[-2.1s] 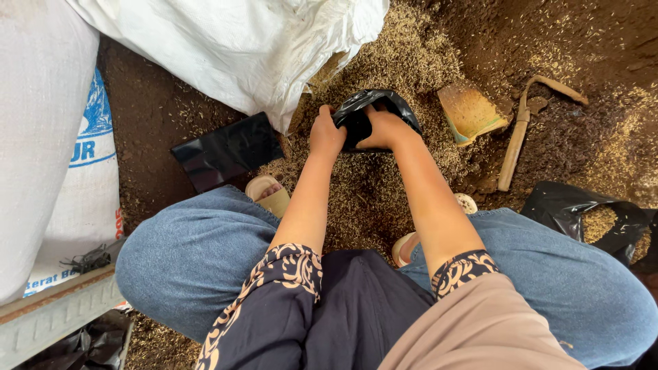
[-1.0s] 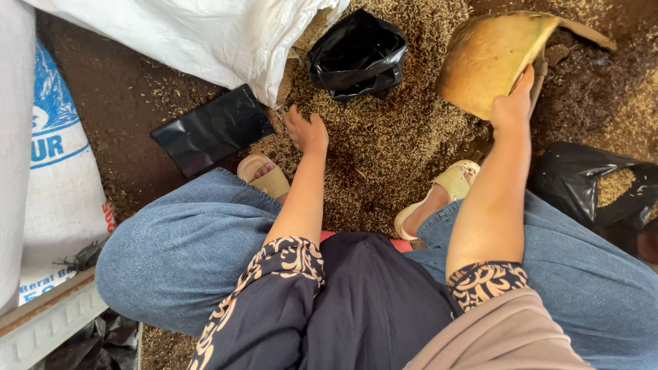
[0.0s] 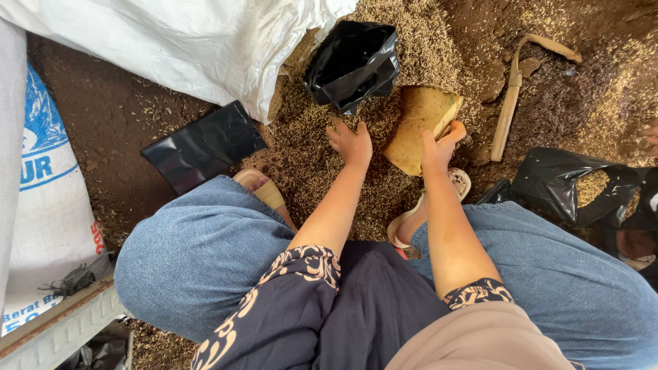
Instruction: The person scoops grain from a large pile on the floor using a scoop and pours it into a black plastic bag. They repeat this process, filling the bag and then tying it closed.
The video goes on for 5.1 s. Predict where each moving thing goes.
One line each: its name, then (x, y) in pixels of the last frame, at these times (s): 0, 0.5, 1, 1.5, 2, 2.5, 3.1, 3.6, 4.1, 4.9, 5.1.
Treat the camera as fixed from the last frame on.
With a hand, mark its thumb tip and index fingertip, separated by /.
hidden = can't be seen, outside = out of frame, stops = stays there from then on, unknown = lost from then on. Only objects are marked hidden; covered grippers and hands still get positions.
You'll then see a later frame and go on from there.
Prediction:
open black plastic bag: (352, 65) (352, 65) (352, 65) (345, 66) (351, 72) (352, 78) (351, 84) (348, 83) (350, 80) (337, 84) (333, 77)
yellow plastic scoop: (422, 125) (430, 117) (422, 123) (456, 95) (418, 91) (402, 64) (475, 108) (441, 96) (433, 93) (420, 64) (404, 64)
left hand: (362, 124)/(335, 119) (406, 122)/(385, 111) (377, 91)/(379, 81) (315, 94)/(299, 83) (343, 90)/(328, 61) (337, 98)/(333, 71) (306, 87)/(308, 81) (304, 87)/(304, 81) (307, 83)/(304, 74) (319, 72)/(317, 65) (319, 75)/(318, 63)
right hand: (426, 130)/(452, 121) (427, 126)/(450, 126) (427, 128)/(437, 132) (461, 104)/(466, 107) (447, 77)/(464, 86) (372, 78)/(430, 52) (482, 111)/(526, 89) (441, 106)/(465, 94) (434, 103)/(451, 97) (435, 68)/(470, 35) (414, 71)/(461, 29)

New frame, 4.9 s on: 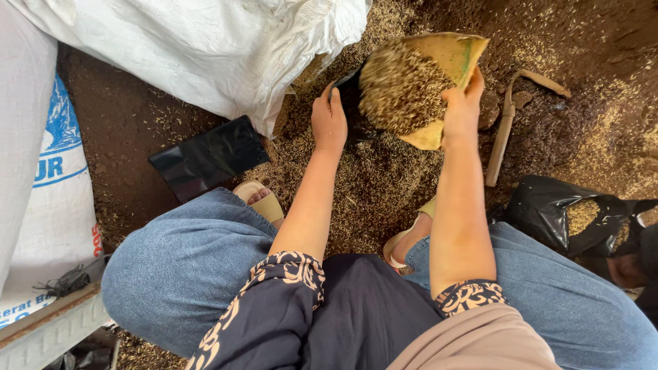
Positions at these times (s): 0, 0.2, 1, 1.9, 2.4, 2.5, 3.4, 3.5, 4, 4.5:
open black plastic bag: (350, 101) (347, 94) (366, 100) (363, 69) (374, 72) (372, 73) (371, 90) (375, 94) (381, 101) (381, 101)
yellow plastic scoop: (430, 87) (416, 86) (438, 104) (446, 96) stops
left hand: (334, 89)/(332, 82) (334, 92)/(333, 80) (328, 94)/(326, 91) (320, 80)/(324, 76) (331, 75)/(336, 74) (330, 76)/(334, 75) (342, 97)/(341, 89) (346, 99)/(343, 94) (322, 219)/(314, 220) (332, 134)/(332, 131)
right hand: (443, 92)/(477, 63) (424, 93)/(469, 57) (464, 108)/(488, 119) (399, 109)/(394, 99) (339, 139)/(361, 130) (342, 154)/(357, 133) (405, 90)/(410, 82) (405, 95)/(408, 92) (357, 247)/(340, 242) (404, 158)/(390, 147)

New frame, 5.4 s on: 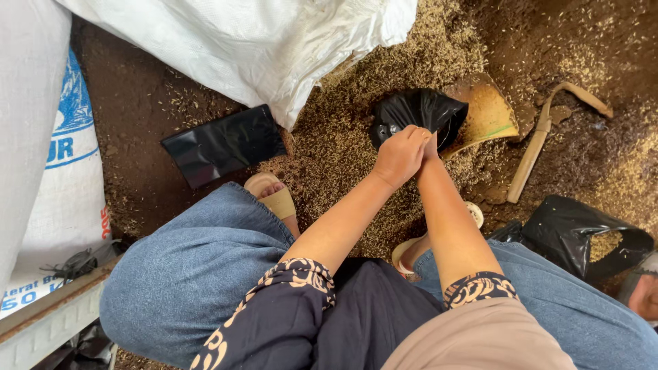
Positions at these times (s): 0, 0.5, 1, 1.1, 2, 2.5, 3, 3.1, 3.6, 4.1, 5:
open black plastic bag: (416, 115) (422, 120) (402, 116) (409, 115) (420, 119) (420, 119) (420, 119) (420, 119) (415, 110) (409, 109) (427, 109)
yellow plastic scoop: (483, 115) (483, 115) (483, 115) (483, 115) (518, 66) (496, 9) (491, 8) (496, 14) (529, 65) (492, 128) (558, 105)
left hand: (425, 139)/(429, 132) (410, 152)/(398, 119) (373, 116)/(358, 90) (375, 114)/(369, 91) (361, 81)/(350, 73) (429, 18)/(386, 14) (477, 19)/(461, 4) (492, 21)/(486, 17) (413, 121)/(407, 89) (419, 79)/(414, 77) (414, 94)/(403, 86)
right hand: (407, 135)/(408, 130) (445, 122)/(471, 111) (443, 111)/(445, 115) (447, 114)/(445, 119) (511, 101)/(565, 78) (499, 48)/(541, 3) (497, 40)/outside (502, 32)/(533, 5) (536, 87)/(571, 66) (516, 133)/(538, 127) (564, 107)/(636, 129)

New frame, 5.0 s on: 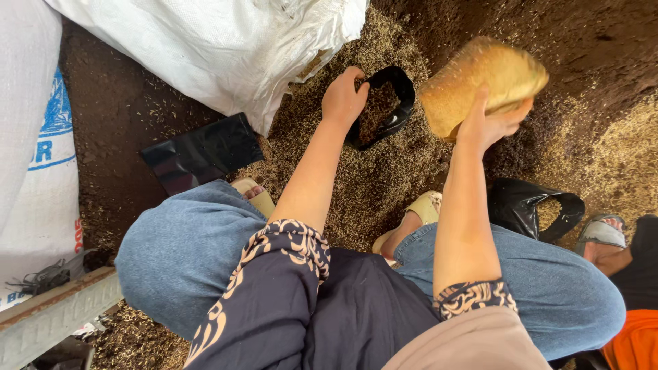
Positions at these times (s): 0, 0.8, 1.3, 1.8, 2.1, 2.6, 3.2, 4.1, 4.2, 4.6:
open black plastic bag: (382, 106) (369, 98) (372, 106) (390, 108) (389, 107) (391, 113) (396, 127) (390, 127) stops
yellow plastic scoop: (481, 87) (442, 110) stops
left hand: (368, 84)/(358, 78) (339, 91)/(329, 88) (350, 93)/(341, 87) (367, 118)/(352, 98) (381, 133)/(381, 119) (382, 124)/(379, 125) (354, 116)/(356, 105) (349, 105)/(349, 110) (355, 109)/(355, 109) (343, 108)/(338, 105)
right hand: (483, 84)/(538, 98) (417, 107)/(419, 116) (405, 105)/(414, 106) (388, 126)/(378, 123) (388, 128)/(388, 126) (384, 117)/(385, 105) (365, 77)/(366, 76) (369, 67)/(368, 70) (360, 82)/(364, 83) (401, 53)/(407, 56)

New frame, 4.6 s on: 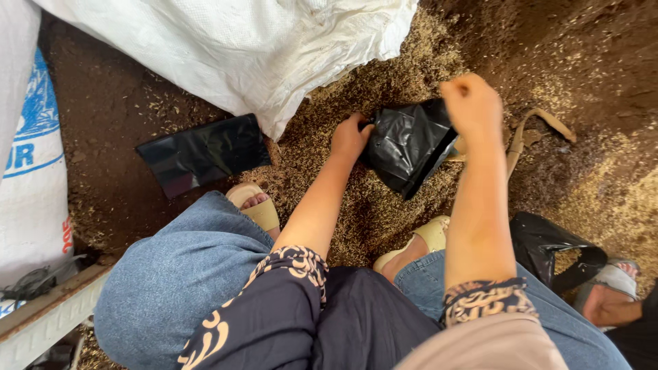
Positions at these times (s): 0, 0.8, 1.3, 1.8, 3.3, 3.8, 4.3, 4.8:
open black plastic bag: (411, 146) (415, 128) (420, 133) (417, 128) (404, 135) (411, 133) (405, 144) (406, 144)
left hand: (367, 125)/(361, 120) (426, 147)/(426, 145) (407, 142)/(400, 131) (370, 138)/(366, 136) (380, 115)/(374, 111) (399, 116)/(404, 109) (403, 170)/(406, 171) (397, 100)/(386, 99)
right hand: (447, 88)/(452, 89) (408, 144)/(399, 138) (415, 122)/(401, 120) (425, 108)/(400, 108) (432, 138)/(436, 133) (406, 154)/(395, 148) (385, 162)/(388, 147) (385, 146)/(386, 128)

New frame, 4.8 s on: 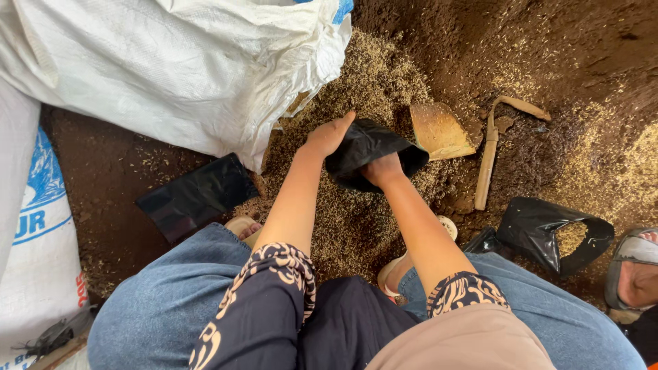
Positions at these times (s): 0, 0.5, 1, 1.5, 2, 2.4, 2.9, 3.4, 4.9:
open black plastic bag: (374, 152) (373, 133) (376, 142) (370, 143) (368, 154) (368, 154) (368, 154) (368, 154) (359, 147)
yellow plastic scoop: (440, 132) (440, 132) (440, 132) (440, 132) (435, 135) (434, 133) (417, 192) (403, 209) (405, 158)
left hand: (353, 114)/(348, 116) (356, 133)/(333, 105) (342, 135)/(339, 114) (340, 116)/(333, 117) (294, 143)/(291, 141) (315, 175)/(291, 168) (332, 181)/(310, 175) (352, 191)/(335, 181) (362, 182)/(368, 193)
right hand: (359, 159)/(357, 142) (364, 148)/(363, 125) (353, 162)/(345, 145) (349, 150)/(350, 147) (449, 145)/(462, 152) (444, 151)/(463, 142) (428, 199)/(456, 170) (404, 210)/(441, 196) (413, 141)/(447, 148)

